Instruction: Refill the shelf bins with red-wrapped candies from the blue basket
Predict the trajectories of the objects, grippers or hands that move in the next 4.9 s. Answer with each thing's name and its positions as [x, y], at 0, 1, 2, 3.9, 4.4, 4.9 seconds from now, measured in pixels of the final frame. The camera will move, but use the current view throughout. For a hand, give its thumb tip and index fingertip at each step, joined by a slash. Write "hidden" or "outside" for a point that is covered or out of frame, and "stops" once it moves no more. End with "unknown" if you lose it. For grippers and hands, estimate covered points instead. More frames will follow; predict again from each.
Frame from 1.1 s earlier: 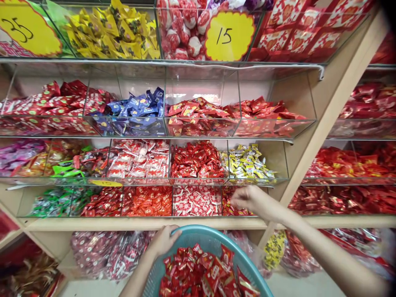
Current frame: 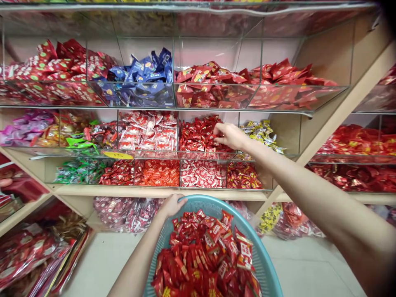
blue plastic basket: [209, 254] [209, 238] [208, 237] hidden [207, 238] [207, 236]
right hand: [216, 138]/[215, 135] [204, 162]/[201, 161] [209, 151]/[207, 151] unknown

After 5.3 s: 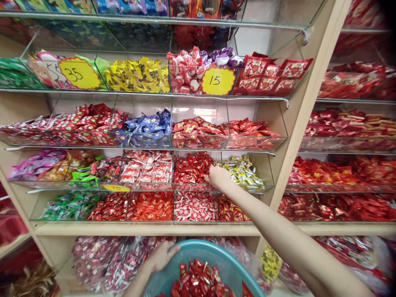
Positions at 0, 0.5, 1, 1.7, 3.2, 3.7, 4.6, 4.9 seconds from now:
blue plastic basket: [201, 276] [201, 275] [202, 281] [199, 274] [197, 274] [199, 286] [201, 281] [201, 282]
red-wrapped candy: hidden [216, 175] [203, 202] hidden hidden hidden hidden hidden
red-wrapped candy: hidden hidden hidden hidden [192, 172] [193, 241] hidden hidden
right hand: [207, 177]/[210, 173] [215, 177]/[215, 174] [207, 210]/[205, 205] [195, 179]/[196, 177] [191, 174]/[193, 172] [193, 248]/[192, 241] [193, 178]/[197, 179] [194, 176]/[197, 176]

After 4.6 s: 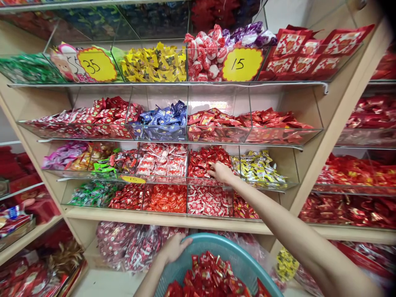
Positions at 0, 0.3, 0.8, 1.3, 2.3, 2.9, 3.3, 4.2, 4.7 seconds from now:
blue plastic basket: [215, 273] [216, 274] [214, 271] [212, 269] [214, 268] [214, 276] [214, 273] [211, 263] [211, 265]
red-wrapped candy: hidden [210, 168] [209, 231] hidden hidden hidden hidden hidden hidden
red-wrapped candy: hidden hidden hidden hidden [204, 161] [212, 257] hidden hidden hidden
right hand: [208, 172]/[212, 173] [208, 170]/[211, 170] [210, 235]/[209, 231] [211, 232]/[209, 223] [203, 164]/[204, 163] [215, 268]/[211, 263] [205, 196]/[204, 195] [199, 173]/[201, 166] [204, 162]/[208, 163]

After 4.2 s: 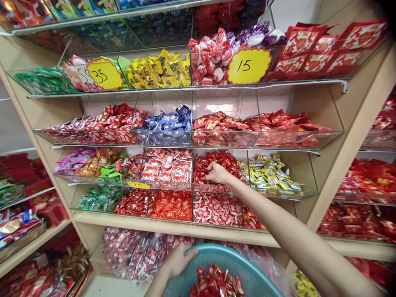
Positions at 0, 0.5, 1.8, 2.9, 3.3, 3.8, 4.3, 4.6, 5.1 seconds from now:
blue plastic basket: [220, 278] [219, 281] [220, 279] [223, 290] outside [228, 296] [224, 290] [225, 292] outside
red-wrapped candy: hidden hidden hidden [211, 170] [219, 227] hidden hidden hidden hidden
red-wrapped candy: hidden hidden hidden hidden hidden hidden hidden [217, 173] [221, 224]
right hand: [205, 179]/[207, 171] [210, 167]/[214, 168] [220, 178]/[210, 176] [211, 174]/[208, 171] [216, 235]/[215, 234] [210, 259]/[206, 245] [214, 173]/[221, 173] [216, 175]/[219, 174] [219, 227]/[221, 227]

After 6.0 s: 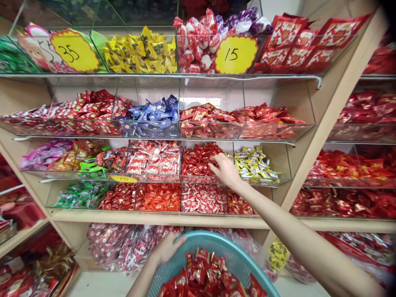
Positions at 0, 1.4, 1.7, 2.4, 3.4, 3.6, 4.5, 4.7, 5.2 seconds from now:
blue plastic basket: [210, 271] [209, 268] [208, 272] [209, 274] [208, 265] [207, 266] [211, 279] [211, 284] [209, 280]
red-wrapped candy: hidden hidden hidden hidden hidden [201, 166] [207, 162] [207, 199] [207, 238]
right hand: [210, 163]/[209, 162] [212, 157]/[214, 155] [211, 155]/[213, 154] unknown

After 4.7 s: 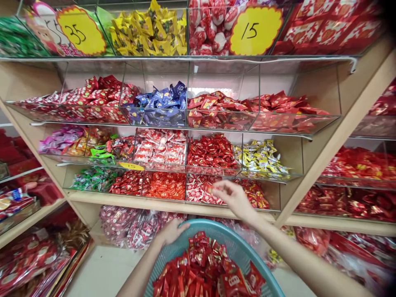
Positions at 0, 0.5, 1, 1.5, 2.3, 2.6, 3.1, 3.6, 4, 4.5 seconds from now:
blue plastic basket: [212, 266] [209, 262] [209, 264] [210, 264] [208, 260] [211, 257] [209, 248] [210, 251] [210, 252] [211, 260]
red-wrapped candy: [212, 189] [210, 225] [209, 225] [212, 228] [210, 232] hidden hidden hidden hidden hidden
red-wrapped candy: hidden hidden hidden hidden hidden hidden hidden hidden [201, 152] [210, 149]
right hand: [213, 189]/[213, 188] [214, 226]/[211, 223] [212, 227]/[211, 225] [214, 226]/[211, 223] [209, 234]/[207, 230] [206, 171]/[206, 175] [199, 158]/[199, 156] [198, 157]/[198, 158] [200, 154]/[199, 157] [206, 147]/[205, 150]

